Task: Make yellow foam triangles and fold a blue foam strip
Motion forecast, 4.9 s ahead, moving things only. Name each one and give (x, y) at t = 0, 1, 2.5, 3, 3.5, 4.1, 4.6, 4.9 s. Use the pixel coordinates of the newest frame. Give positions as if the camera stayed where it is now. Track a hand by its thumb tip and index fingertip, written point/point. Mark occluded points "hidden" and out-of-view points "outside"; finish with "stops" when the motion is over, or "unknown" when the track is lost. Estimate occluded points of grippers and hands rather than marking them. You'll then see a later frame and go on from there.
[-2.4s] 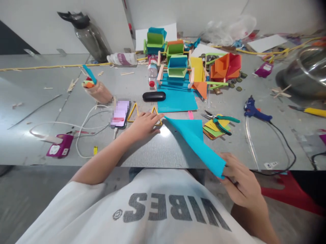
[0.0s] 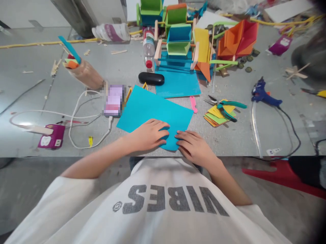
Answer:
blue foam sheet: (155, 117) (160, 123) (163, 123) (172, 82) (171, 106) (182, 136) (176, 140) (175, 138)
left hand: (165, 140)/(167, 136) (135, 147)/(137, 138) (151, 128)/(159, 118) (160, 106)/(161, 95) (163, 116)/(165, 102) (163, 106)/(159, 99) (164, 114)/(162, 108) (163, 114)/(162, 109)
right hand: (179, 146)/(176, 146) (198, 137)/(194, 138) unknown

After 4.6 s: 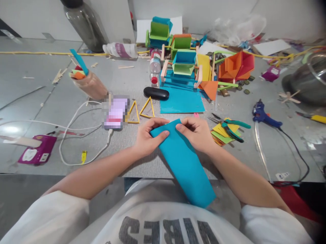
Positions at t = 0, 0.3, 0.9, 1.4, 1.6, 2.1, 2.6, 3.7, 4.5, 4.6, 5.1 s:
blue foam sheet: (183, 161) (183, 160) (183, 159) (185, 161) (185, 161) (194, 163) (184, 163) (164, 133) stops
left hand: (170, 131)/(168, 124) (170, 131)/(169, 125) (169, 130)/(169, 125) (168, 130)/(170, 124) (169, 130)/(170, 124) (164, 119)/(160, 117) (167, 122)/(166, 122) (164, 121)/(156, 115) (167, 123)/(158, 116) stops
right hand: (173, 125)/(178, 131) (174, 125)/(179, 132) (176, 124)/(177, 129) (176, 122)/(177, 129) (175, 122)/(177, 128) (183, 115)/(184, 119) (179, 116)/(181, 120) (174, 127)/(172, 118) (173, 125)/(172, 125) (172, 124)/(173, 126) (174, 124)/(174, 129)

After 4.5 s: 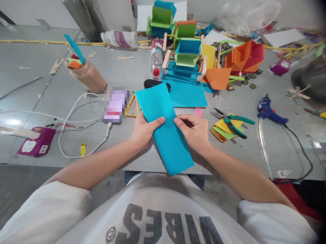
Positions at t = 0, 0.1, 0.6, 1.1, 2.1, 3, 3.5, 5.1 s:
blue foam sheet: (165, 129) (165, 129) (165, 128) (170, 122) (172, 116) (164, 138) (174, 117) (178, 119)
left hand: (167, 117)/(158, 109) (167, 118)/(159, 110) (167, 117)/(158, 107) (168, 117)/(157, 111) (167, 111)/(158, 118) (143, 87)/(140, 100) (165, 109)/(160, 114) unknown
right hand: (173, 119)/(173, 119) (173, 118)/(173, 120) (175, 118)/(175, 123) (180, 112)/(181, 115) (168, 127)/(168, 123) (161, 145)/(162, 138) (168, 129)/(170, 118) (194, 106)/(177, 107)

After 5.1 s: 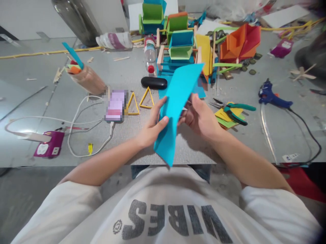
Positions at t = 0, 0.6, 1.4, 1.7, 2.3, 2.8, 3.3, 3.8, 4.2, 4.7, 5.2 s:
blue foam sheet: (174, 110) (162, 113) (167, 135) (170, 137) (161, 141) (161, 142) (162, 140) (162, 137) (161, 136) (166, 134) (166, 130)
small pink cutter: hidden hidden (198, 109) (196, 112) (179, 113) (181, 105) (175, 110) (173, 121) (172, 135) (180, 129) (177, 133)
right hand: (187, 95)/(173, 99) (181, 103)/(197, 84) (195, 101)/(199, 99) (193, 113)/(192, 107) (177, 113)/(178, 116) (176, 104)/(180, 110) (177, 111)/(174, 113) (174, 121)/(174, 124) (171, 135)/(173, 138) (182, 129)/(180, 130) (176, 133)/(176, 136)

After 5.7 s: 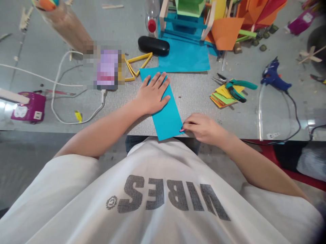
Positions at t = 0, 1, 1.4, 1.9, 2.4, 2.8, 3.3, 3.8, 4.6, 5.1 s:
blue foam sheet: (162, 104) (159, 117) (160, 116) (161, 110) (161, 106) (160, 105) (160, 105) (161, 112) (163, 98) (173, 115)
small pink cutter: (182, 130) (176, 112) (179, 90) (183, 82) (170, 105) (176, 126) (180, 138) (198, 104) (206, 107) (206, 107)
left hand: (169, 96)/(170, 78) (168, 117)/(170, 100) (168, 119)/(170, 100) (168, 105)/(166, 90) (166, 97)/(166, 79) (166, 96)/(167, 78) (166, 96)/(167, 78) (165, 96)/(169, 88) (143, 66)/(141, 87) (161, 107)/(164, 116)
right hand: (186, 127)/(182, 131) (177, 114)/(177, 117) (177, 92)/(180, 96) (180, 82)/(184, 85) (170, 103)/(170, 106) (177, 124)/(176, 127) (185, 133)/(180, 138) (197, 106)/(197, 104) (194, 130)/(190, 135) (183, 149)/(180, 152)

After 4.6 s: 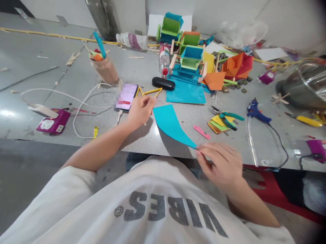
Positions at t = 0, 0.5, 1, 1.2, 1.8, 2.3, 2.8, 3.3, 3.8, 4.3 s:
blue foam sheet: (171, 123) (178, 137) (191, 144) (200, 139) (184, 109) (189, 109) (179, 131) (175, 142) stops
left hand: (156, 99)/(153, 112) (169, 131)/(169, 137) (184, 149)/(181, 147) (190, 161)/(187, 141) (187, 135)/(186, 104) (182, 132)/(182, 105) (164, 113)/(166, 99) (170, 127)/(179, 118) (170, 122)/(173, 110) (171, 123)/(172, 108)
right hand: (195, 152)/(193, 156) (186, 169)/(184, 171) (180, 176)/(180, 169) (195, 153)/(191, 150) (178, 115)/(182, 119) (183, 109)/(186, 112) (184, 118)/(178, 112) (193, 108)/(197, 101) (175, 120)/(175, 108) (173, 121)/(176, 107)

